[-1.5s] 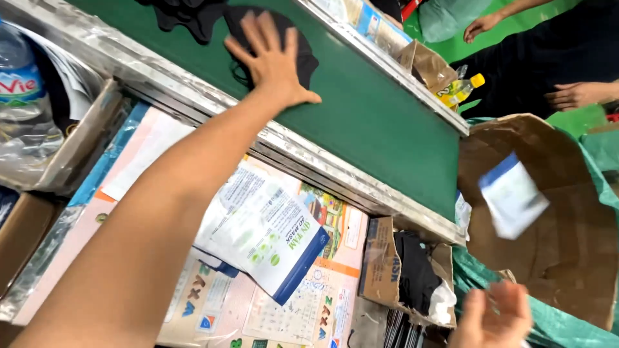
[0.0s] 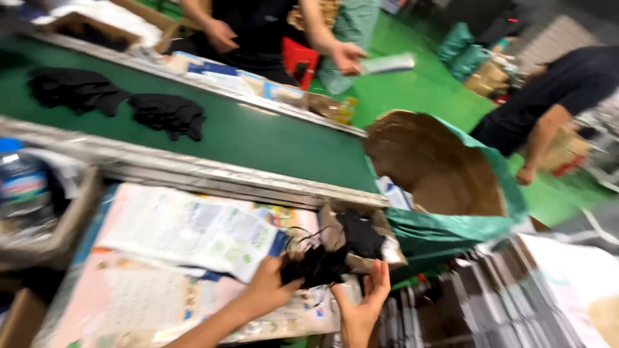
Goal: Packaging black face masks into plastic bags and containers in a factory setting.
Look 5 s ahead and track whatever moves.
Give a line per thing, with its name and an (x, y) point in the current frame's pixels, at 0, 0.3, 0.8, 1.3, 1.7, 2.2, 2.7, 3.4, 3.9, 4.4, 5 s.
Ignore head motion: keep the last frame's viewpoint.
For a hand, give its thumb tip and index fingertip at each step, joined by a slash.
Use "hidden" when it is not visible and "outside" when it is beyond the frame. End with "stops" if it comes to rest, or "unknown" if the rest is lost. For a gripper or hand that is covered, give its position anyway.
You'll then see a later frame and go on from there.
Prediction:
stack of black masks: (315, 266) (297, 297) (293, 307) (341, 297) (318, 282) (314, 252) hidden hidden hidden hidden hidden
white and blue mask pouch: (193, 232) (193, 232) (193, 232) (196, 227) (195, 229) (274, 233) (288, 289) (280, 262) (273, 243) (421, 145) hidden
stack of black masks: hidden hidden hidden hidden hidden (119, 102) (119, 102) (119, 102) (119, 102) (113, 89) (240, 196)
left hand: (300, 283)/(301, 263) (282, 315)/(292, 268) (276, 315)/(299, 269) (290, 254)/(283, 249) (277, 255)/(275, 259) (285, 234)/(288, 221) (303, 285)/(306, 244) (302, 261)/(299, 257) (283, 228)/(282, 227) (172, 118)/(139, 70) (247, 213)/(251, 191)
right hand: (331, 284)/(368, 264) (282, 312)/(290, 295) (277, 322)/(301, 283) (326, 311)/(333, 298) (315, 294)/(323, 279) (306, 262)/(316, 255) (322, 292)/(322, 285) (315, 267)/(316, 268) (310, 251)/(314, 249) (401, 235)/(404, 227) (279, 210)/(289, 178)

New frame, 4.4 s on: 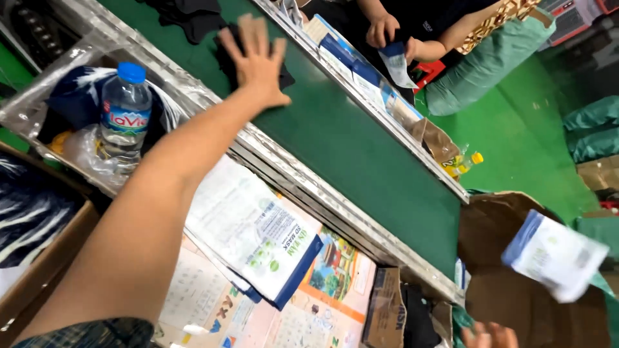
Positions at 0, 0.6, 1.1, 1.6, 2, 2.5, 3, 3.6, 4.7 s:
stack of black masks: (251, 60) (370, 310) outside outside outside outside outside outside hidden
white and blue mask pouch: (253, 230) (253, 230) (253, 230) (253, 230) (253, 230) (253, 236) (249, 226) (281, 264) outside
left hand: (289, 104)/(281, 42) (334, 269)/(347, 240) outside/(330, 332) outside/(354, 332) outside/(367, 334) (319, 284)/(316, 269) (309, 263)/(307, 256) (339, 280)/(342, 274) outside
right hand: (464, 330)/(471, 321) (375, 288)/(396, 246) outside outside/(351, 344) outside/(353, 327) (334, 347)/(348, 332) outside/(353, 330) (359, 322)/(370, 307) outside

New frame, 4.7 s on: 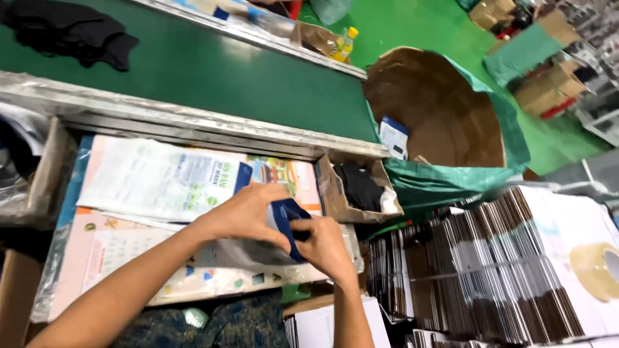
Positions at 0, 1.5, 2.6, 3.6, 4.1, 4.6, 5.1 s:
white and blue mask pouch: (259, 237) (462, 86) hidden hidden hidden hidden hidden
stack of black masks: (360, 186) (347, 181) (409, 140) (348, 185) (351, 177) (474, 205) (299, 174)
left hand: (285, 246)/(286, 205) (258, 212)/(261, 182) (251, 209)/(258, 183) (241, 228)/(247, 201) (249, 225)/(255, 199) (261, 223)/(268, 197) (308, 223)/(299, 178)
right hand: (288, 242)/(292, 229) (352, 164)/(351, 152) (412, 143)/(417, 133) (350, 178)/(350, 165) (361, 174)/(364, 163) (484, 177)/(485, 155) (320, 171)/(329, 161)

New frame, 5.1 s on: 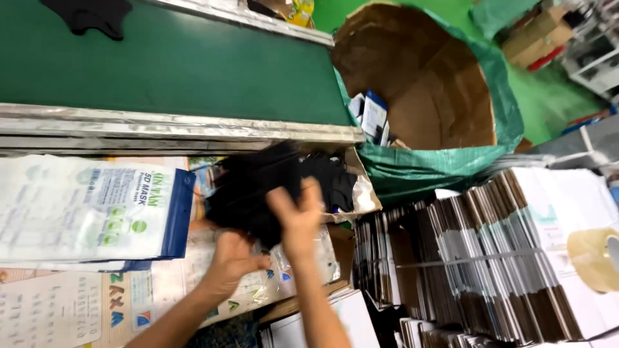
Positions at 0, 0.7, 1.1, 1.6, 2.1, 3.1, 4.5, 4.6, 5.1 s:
stack of black masks: (256, 193) (222, 233) (237, 261) (241, 276) (290, 231) (252, 214) hidden hidden hidden
white and blue mask pouch: (95, 211) (95, 211) (95, 211) (95, 211) (95, 215) (191, 202) (241, 225) (246, 205) (387, 73)
stack of black masks: hidden outside outside outside outside outside outside outside (53, 33)
left hand: (269, 262)/(256, 200) (212, 257)/(216, 229) (227, 281)/(212, 236) (215, 287)/(226, 273) (193, 213)/(183, 210) (192, 222)/(193, 211) (250, 213)/(242, 206) (224, 179)/(221, 162) (149, 82)/(94, 11)
right hand: (280, 190)/(292, 177) (338, 195)/(347, 164) (247, 286)/(248, 239) (230, 282)/(243, 224) (281, 241)/(289, 224) (234, 222)/(251, 201) (265, 216)/(269, 211) (290, 200)/(294, 194) (284, 60)/(281, 35)

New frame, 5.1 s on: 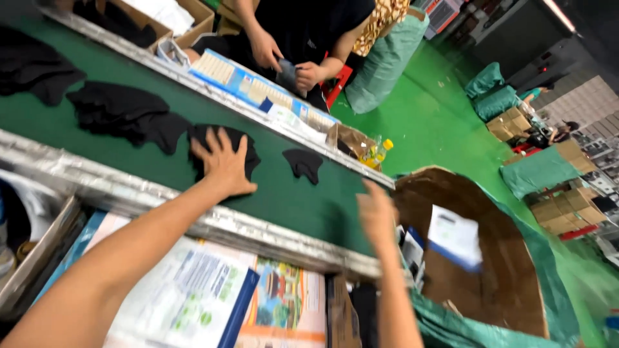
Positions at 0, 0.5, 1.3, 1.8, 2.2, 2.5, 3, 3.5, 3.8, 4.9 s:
single black mask: (304, 163) (309, 186) (347, 242) (315, 299) outside outside outside hidden hidden hidden
stack of black masks: (222, 152) (251, 156) (139, 319) outside outside outside outside outside outside outside
left hand: (256, 187)/(243, 134) (238, 171)/(243, 154) (123, 318)/(137, 297) outside/(199, 331) outside/(195, 344) outside outside outside outside outside
right hand: (367, 202)/(370, 183) (312, 193)/(317, 178) (340, 231)/(353, 227) (346, 260)/(345, 253) (335, 341)/(338, 320) outside/(335, 337) outside outside outside outside

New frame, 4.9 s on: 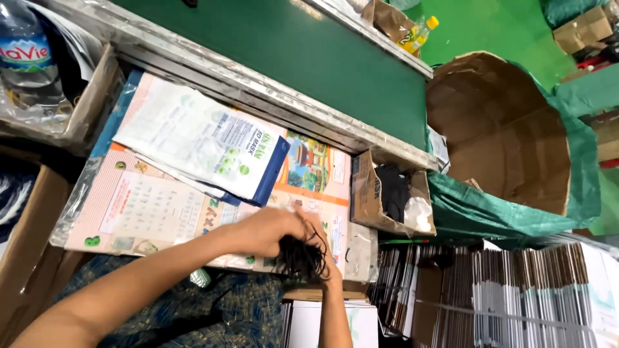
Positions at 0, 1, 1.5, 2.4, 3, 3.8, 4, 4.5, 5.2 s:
stack of black masks: (302, 255) (296, 173) (305, 179) hidden hidden hidden hidden hidden hidden
white and blue mask pouch: (201, 140) (191, 138) (196, 143) (293, 231) (316, 199) (388, 140) (485, 123) hidden hidden
stack of black masks: outside outside outside outside outside outside (254, 12) (353, 137) (330, 200)
left hand: (285, 246)/(298, 241) (261, 161)/(259, 162) (278, 171)/(278, 170) (316, 214)/(324, 170) (334, 195)/(329, 189) (322, 61)/(308, 15) (295, 57)/(269, 0) (327, 139)/(340, 121) (309, 244)/(314, 201)
right hand: (295, 241)/(305, 210) (291, 178)/(296, 167) (297, 180)/(293, 180) (320, 227)/(326, 224) (346, 202)/(356, 194) (438, 157)/(438, 156) (494, 175)/(510, 180) (368, 157)/(380, 130) (340, 218)/(357, 209)

